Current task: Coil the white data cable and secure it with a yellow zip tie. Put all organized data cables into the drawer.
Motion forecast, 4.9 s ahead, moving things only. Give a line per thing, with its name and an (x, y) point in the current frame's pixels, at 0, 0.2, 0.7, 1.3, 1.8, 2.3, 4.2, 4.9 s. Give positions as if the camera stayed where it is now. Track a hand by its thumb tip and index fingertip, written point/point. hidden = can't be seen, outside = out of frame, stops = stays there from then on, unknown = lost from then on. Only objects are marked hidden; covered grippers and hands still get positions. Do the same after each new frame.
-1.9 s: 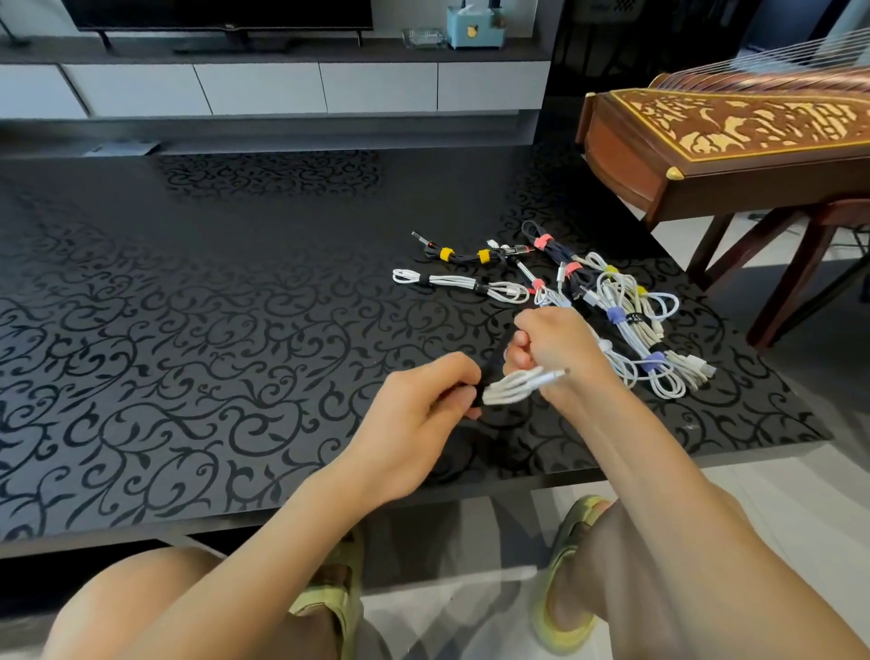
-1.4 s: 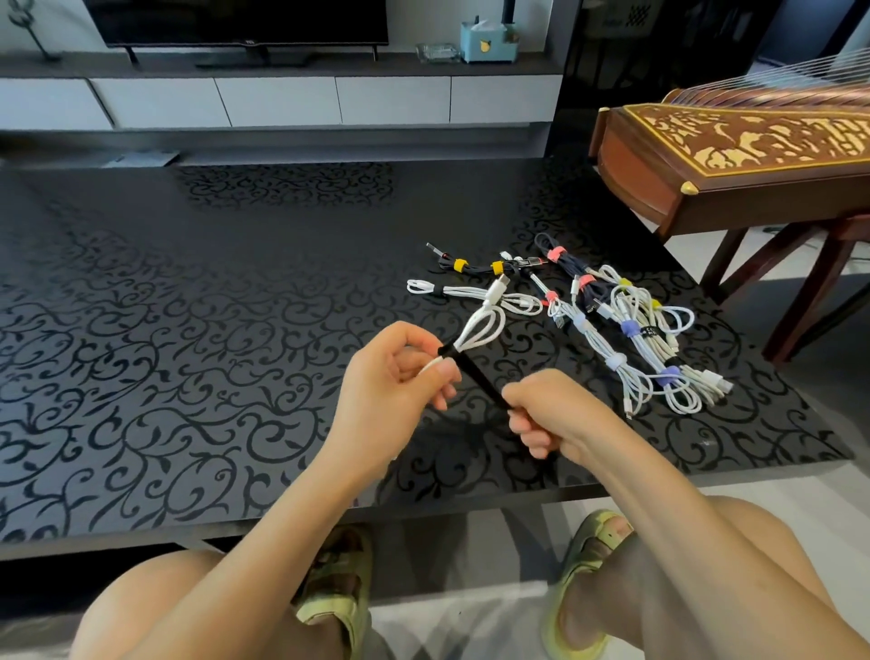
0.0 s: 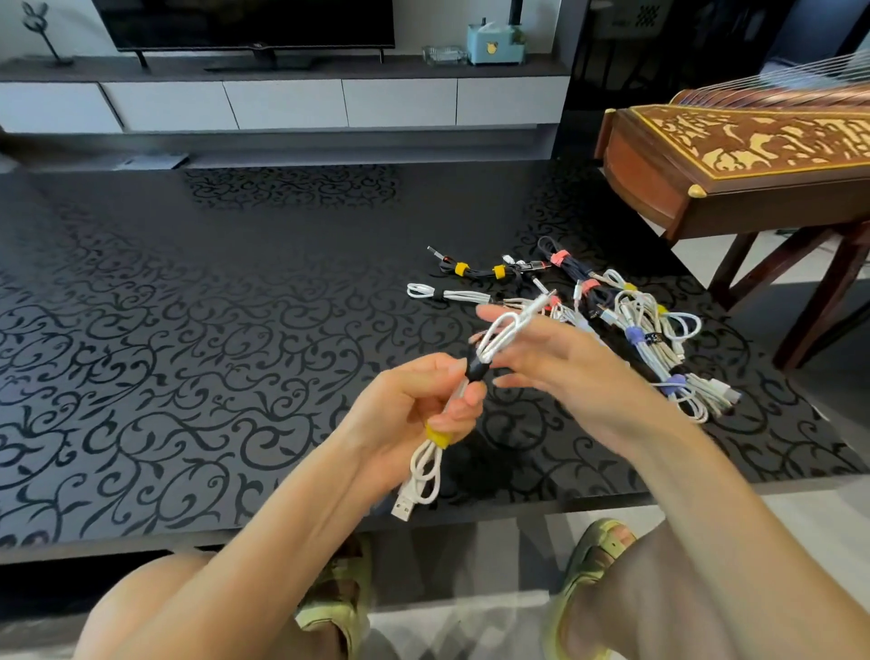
white cable with yellow and black ties: (459, 392) (440, 371) (443, 367) (457, 378) (439, 373) (463, 347) (268, 403) (166, 440)
bunch of white cables with purple ties: (650, 357) (650, 357) (650, 357) (650, 357) (650, 357) (650, 357) (265, 407) (116, 445)
left hand: (468, 374)/(460, 383) (463, 363)/(457, 347) (432, 361)/(438, 371) (466, 367)/(453, 393) (460, 345)/(469, 350) (452, 348)/(458, 366) (66, 506)/(79, 490) (56, 620)/(40, 622)
right hand: (495, 353)/(472, 335) (493, 340)/(478, 360) (465, 381)/(461, 420) (544, 299)/(511, 344) (468, 358)/(459, 365) (464, 348)/(444, 364) (268, 398)/(317, 405) (192, 434)/(195, 430)

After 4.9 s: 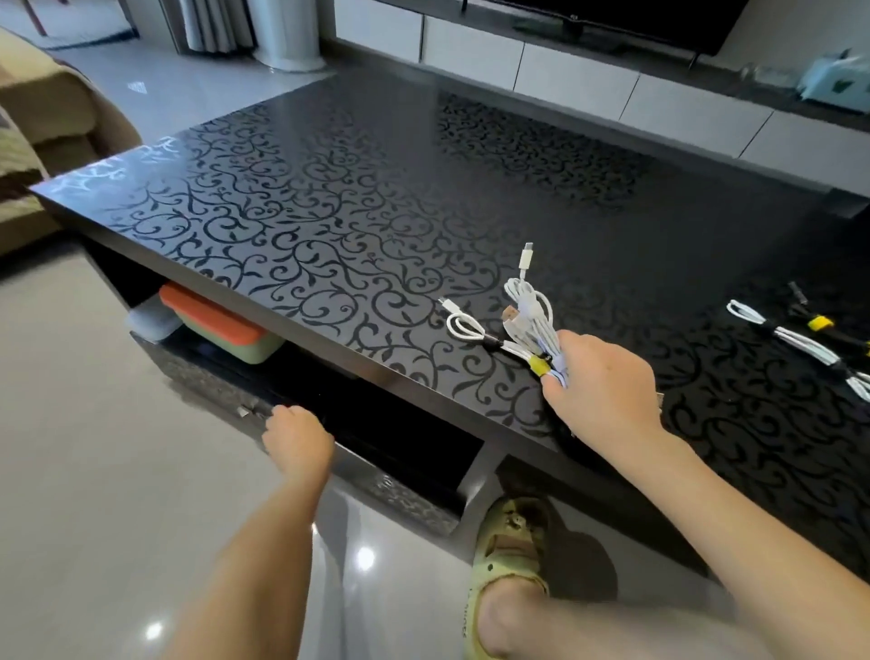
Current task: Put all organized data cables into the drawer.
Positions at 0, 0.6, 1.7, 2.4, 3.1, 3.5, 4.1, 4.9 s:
white cable with yellow and black ties: (514, 351) (438, 374) (292, 596) stops
bunch of white cables with purple ties: (546, 343) (445, 367) (316, 591) (337, 599) stops
white cable with black ties: (807, 346) (807, 346) (807, 346) (807, 346) (801, 359) (850, 321) (780, 326) (244, 447)
black cable with yellow ties: (840, 335) (840, 335) (840, 335) (840, 335) (840, 335) (840, 335) (800, 315) (305, 457)
black cable with pink ties: outside outside outside outside outside outside outside (385, 466)
white cable with yellow ties: outside outside outside outside outside outside outside (386, 435)
small white cable with pink tie: outside outside outside outside outside outside outside (398, 524)
black patterned drawer: (285, 438) (285, 438) (181, 579) stops
left hand: (315, 434)/(301, 428) (299, 481)/(303, 465) (257, 552)/(284, 523) (658, 405)/(636, 446) (802, 352)/(797, 338) (862, 315)/(841, 310) (800, 317)/(790, 316) (288, 453)/(291, 467)
right hand: (548, 360)/(565, 359) (462, 395)/(457, 352) (359, 562)/(343, 545) (843, 386)/(842, 368) outside outside outside (398, 493)/(398, 452)

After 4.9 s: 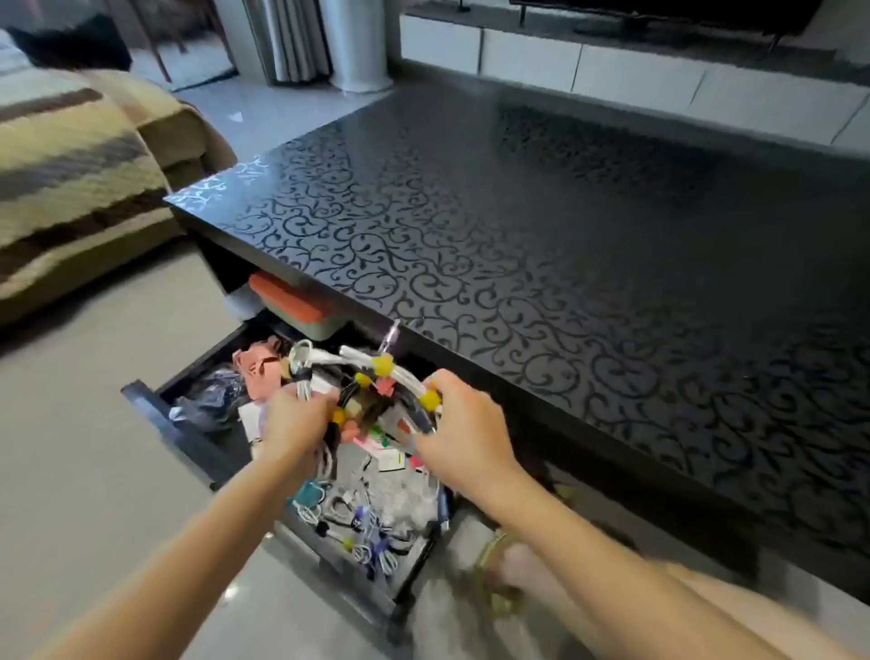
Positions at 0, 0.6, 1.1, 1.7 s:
white cable with black ties: (302, 388) (330, 492) (335, 494) (340, 506)
black cable with yellow ties: (347, 401) (350, 484) (352, 495) (359, 492)
black cable with pink ties: (405, 406) (376, 464) (374, 464) (369, 469)
white cable with yellow ties: (406, 381) (376, 450) (373, 481) (368, 480)
left hand: (334, 400)/(336, 410) (374, 503)/(356, 511) (376, 496)/(370, 498) (265, 524)/(260, 530)
right hand: (414, 427)/(416, 396) (391, 477)/(393, 454) (406, 503)/(392, 469) (405, 489)/(393, 484)

